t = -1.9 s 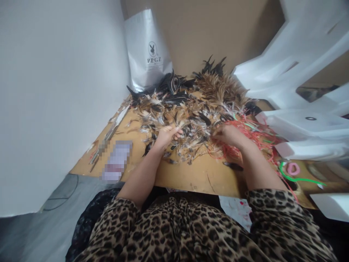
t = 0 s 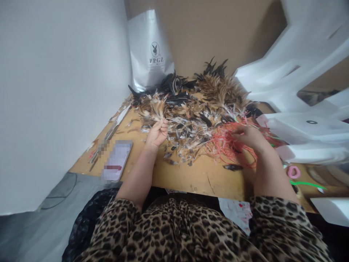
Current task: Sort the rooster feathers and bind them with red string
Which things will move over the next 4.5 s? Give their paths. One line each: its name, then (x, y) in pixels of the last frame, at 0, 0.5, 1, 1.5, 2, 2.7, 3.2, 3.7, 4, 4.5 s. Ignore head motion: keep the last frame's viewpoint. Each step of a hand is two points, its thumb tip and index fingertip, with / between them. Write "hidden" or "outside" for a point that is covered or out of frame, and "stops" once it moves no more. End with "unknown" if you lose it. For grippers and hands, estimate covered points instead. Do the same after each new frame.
brown and black feather bundle: (160, 111) (167, 115) (154, 110) (160, 114) (170, 117) (168, 116) (168, 115) (181, 121) stops
pale pink plastic string: (190, 126) (182, 128) (177, 127) (174, 128) (176, 126) (181, 121) (179, 126) (180, 129) stops
left hand: (164, 121)/(163, 120) (171, 126)/(168, 127) (158, 120)/(158, 119) (164, 123)/(162, 123) (173, 126)/(172, 129) (172, 123)/(173, 125) (171, 123)/(171, 128) (181, 129)/(181, 132) (180, 128)/(178, 132) (181, 133)/(181, 137)
right hand: (232, 135)/(233, 136) (190, 133)/(188, 123) (224, 132)/(220, 134) (179, 143)/(175, 140) (178, 128)/(175, 126) (187, 124)/(187, 126) (185, 128)/(185, 131) (184, 128)/(185, 131) (183, 128)/(184, 131) (182, 129)/(181, 131)

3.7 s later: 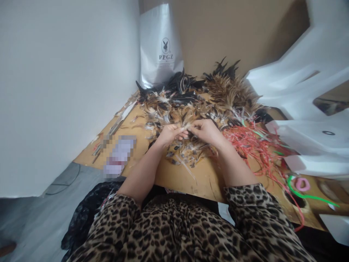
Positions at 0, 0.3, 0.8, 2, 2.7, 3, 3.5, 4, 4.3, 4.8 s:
brown and black feather bundle: (187, 121) (186, 121) (187, 122) (187, 119) (197, 131) (184, 120) (198, 134) (189, 120) (190, 119) (195, 117)
pale pink plastic string: (185, 129) (184, 129) (184, 130) (185, 127) (190, 134) (182, 127) (189, 138) (186, 127) stops
left hand: (186, 129)/(186, 132) (185, 127)/(183, 132) (186, 133)/(185, 137) (185, 127)/(184, 132) (191, 136)/(189, 142) (182, 126)/(182, 132) (191, 139)/(188, 145) (187, 131)/(188, 131) (185, 128)/(190, 130) (185, 130)/(186, 128)
right hand: (190, 128)/(190, 131) (189, 128)/(189, 131) (187, 129)/(186, 131) (187, 125)/(189, 129) (193, 130)/(193, 131) (185, 128)/(185, 130) (192, 132)/(191, 133) (186, 126)/(187, 129) (187, 125)/(190, 127) (190, 123)/(194, 124)

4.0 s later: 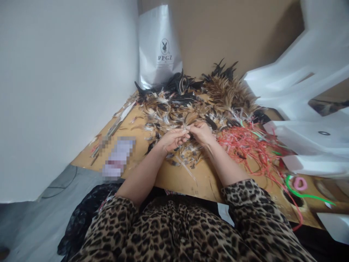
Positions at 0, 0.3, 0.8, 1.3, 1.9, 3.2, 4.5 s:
right hand: (186, 127)/(187, 130) (187, 126)/(190, 128) (190, 124)/(194, 125) (186, 127)/(189, 129) (184, 127)/(187, 130) (184, 129)/(186, 133) (188, 132)/(186, 133)

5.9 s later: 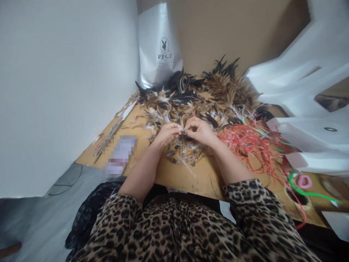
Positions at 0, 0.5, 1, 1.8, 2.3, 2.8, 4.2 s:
pale pink plastic string: (183, 132) (185, 132) (187, 131) (184, 129) (183, 128) (187, 124) hidden
right hand: (186, 131)/(185, 132) (187, 130)/(182, 129) (188, 129)/(186, 129) (186, 127)/(184, 128) (186, 127)/(184, 126) (193, 122)/(192, 123) (186, 124)/(187, 124)

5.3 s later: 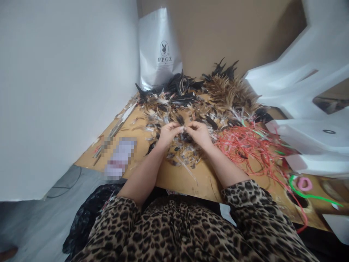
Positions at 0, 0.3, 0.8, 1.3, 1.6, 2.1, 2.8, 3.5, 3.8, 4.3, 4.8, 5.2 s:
brown and black feather bundle: (181, 122) (179, 122) (182, 121) (183, 121) (183, 122) (199, 110) (228, 103) hidden hidden hidden hidden hidden
small tuft of brown feathers: hidden hidden hidden hidden hidden hidden hidden hidden hidden (184, 125) (182, 124) (189, 119)
right hand: (185, 128)/(186, 130) (183, 127)/(184, 130) (184, 127)/(187, 128) (185, 126)/(187, 128) (184, 127)/(186, 129) (200, 115)/(202, 119) (222, 115)/(221, 117) (208, 119)/(207, 121) (197, 129)/(195, 130) (186, 130)/(184, 129) (184, 123)/(186, 124) (191, 120)/(190, 121)

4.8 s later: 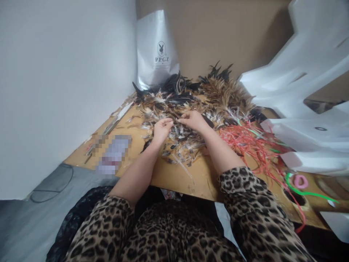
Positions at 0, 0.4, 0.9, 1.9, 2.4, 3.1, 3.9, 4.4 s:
small tuft of brown feathers: (178, 120) (185, 115) (182, 119) (177, 122) stops
left hand: (174, 122)/(172, 121) (169, 118)/(168, 118) (174, 123)/(174, 123) (180, 125)/(178, 128) stops
right hand: (180, 120)/(182, 121) (188, 116)/(187, 118) (184, 122)/(185, 123) (179, 124)/(181, 124) (179, 123)/(181, 121) (177, 124)/(180, 124) (177, 122)/(180, 124) (179, 122)/(181, 124)

